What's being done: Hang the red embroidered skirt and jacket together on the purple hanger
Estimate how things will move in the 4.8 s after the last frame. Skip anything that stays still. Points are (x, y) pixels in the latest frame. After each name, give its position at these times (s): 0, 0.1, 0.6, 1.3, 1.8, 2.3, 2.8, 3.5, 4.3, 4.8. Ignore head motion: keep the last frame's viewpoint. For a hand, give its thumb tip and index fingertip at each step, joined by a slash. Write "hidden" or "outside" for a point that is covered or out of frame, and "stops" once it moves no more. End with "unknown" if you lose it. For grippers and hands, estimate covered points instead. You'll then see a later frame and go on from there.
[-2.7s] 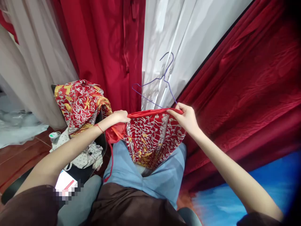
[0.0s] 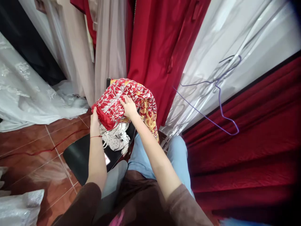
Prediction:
red embroidered skirt: (113, 104) (113, 104) (113, 103) (111, 96) (146, 80) (172, 131) (189, 134) (191, 132) (190, 133) (194, 128)
purple wire hanger: (213, 97) (213, 97) (213, 97) (213, 97) (213, 97) (213, 97) (213, 97) (213, 97) (213, 97) (210, 91)
right hand: (125, 111)/(120, 99) (125, 112)/(120, 100) (125, 113)/(120, 101) (102, 106)/(99, 98) (172, 76)/(170, 67) (204, 130)/(208, 123) (221, 141)/(219, 137) (226, 149)/(228, 155) (246, 132)/(243, 135) (231, 106)/(229, 108)

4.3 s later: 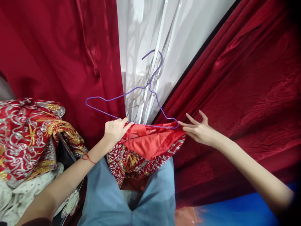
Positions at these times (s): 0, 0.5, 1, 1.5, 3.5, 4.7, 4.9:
red embroidered skirt: (141, 151) (143, 147) (138, 149) (138, 151) (129, 141) (139, 142) (141, 141)
purple wire hanger: (143, 100) (144, 98) (144, 98) (144, 98) (138, 93) (148, 98) (150, 98)
left hand: (132, 123)/(125, 123) (135, 124)/(129, 125) (104, 137)/(103, 133) (100, 125)/(100, 121) unknown
right hand: (186, 130)/(184, 133) (168, 111)/(168, 113) (160, 116)/(159, 114) (162, 117)/(162, 118) (154, 112)/(152, 117) (166, 111)/(166, 110) (173, 118)/(168, 108)

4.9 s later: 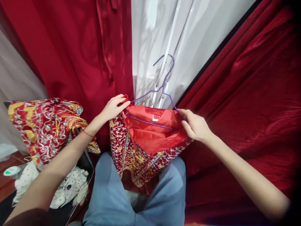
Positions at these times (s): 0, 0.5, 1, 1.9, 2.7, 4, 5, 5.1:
red embroidered skirt: (148, 143) (147, 143) (139, 140) (139, 137) (138, 132) (147, 129) stops
purple wire hanger: (159, 100) (160, 101) (159, 97) (159, 97) (161, 93) stops
left hand: (129, 102)/(128, 107) (127, 101)/(127, 106) (128, 107)/(128, 111) (127, 116)/(126, 116) (116, 101)/(128, 110) (125, 149)/(123, 148) (129, 149)/(130, 151) (130, 148)/(130, 151)
right hand: (182, 121)/(177, 111) (186, 125)/(182, 123) (160, 113)/(158, 111) (136, 114)/(136, 111) (129, 110)/(124, 105) (127, 139)/(129, 141) (129, 132)/(126, 136) (130, 126)/(127, 130)

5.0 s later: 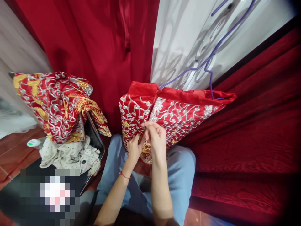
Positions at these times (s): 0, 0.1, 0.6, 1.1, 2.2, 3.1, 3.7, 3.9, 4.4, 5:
red embroidered skirt: (167, 118) (169, 118) (163, 121) (161, 120) (168, 125) (171, 121) (172, 118) stops
left hand: (141, 137)/(141, 139) (142, 136)/(142, 140) (138, 129)/(137, 133) (133, 78)/(129, 82) unknown
right hand: (146, 123)/(142, 126) (148, 116)/(144, 120) (150, 99)/(147, 106) (223, 111)/(230, 100) (236, 109)/(240, 103) (143, 125)/(142, 125) (146, 136)/(148, 137) (141, 140)/(141, 143) (147, 142)/(143, 141) (155, 138)/(153, 135)

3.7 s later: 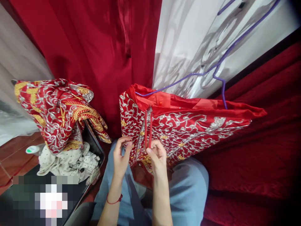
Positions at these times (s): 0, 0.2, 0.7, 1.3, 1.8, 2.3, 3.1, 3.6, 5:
red embroidered skirt: (175, 127) (176, 127) (176, 128) (176, 128) (176, 128) (173, 130) (167, 134) (175, 135) (170, 138)
left hand: (131, 142)/(130, 139) (137, 148)/(139, 142) (142, 129)/(144, 128) (134, 117)/(146, 118) (138, 127)/(138, 127) (137, 138)/(135, 145) (123, 108)/(123, 107) (150, 111)/(148, 110) (148, 107)/(149, 108)
right hand: (147, 147)/(149, 147) (141, 151)/(141, 154) (148, 153)/(143, 152) (157, 148)/(154, 145) (142, 156)/(142, 164) (139, 123)/(140, 129) (188, 124)/(190, 118) (154, 117)/(153, 112) (166, 104)/(156, 105)

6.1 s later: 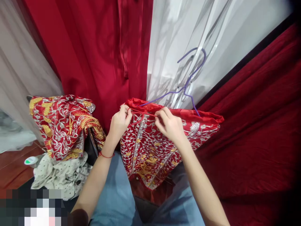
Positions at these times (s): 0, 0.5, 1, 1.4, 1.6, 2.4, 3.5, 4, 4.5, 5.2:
red embroidered skirt: (158, 141) (159, 144) (157, 144) (159, 143) (157, 144) (163, 145) (163, 145) (166, 148) (167, 144) (159, 164)
left hand: (132, 111)/(130, 113) (130, 110)/(128, 111) (129, 111)/(126, 111) (128, 111)/(127, 111) (128, 111)/(126, 103) (133, 102)/(128, 97) (136, 159)/(135, 153) (131, 138)/(124, 133) (148, 102)/(143, 104) (131, 117)/(125, 107)
right hand: (156, 117)/(154, 116) (159, 118)/(161, 124) (159, 122)/(161, 125) (164, 123)/(162, 122) (191, 127)/(189, 121) (222, 125)/(223, 121) (177, 173)/(177, 170) (189, 160)/(203, 160) (215, 128)/(231, 116) (213, 135)/(239, 123)

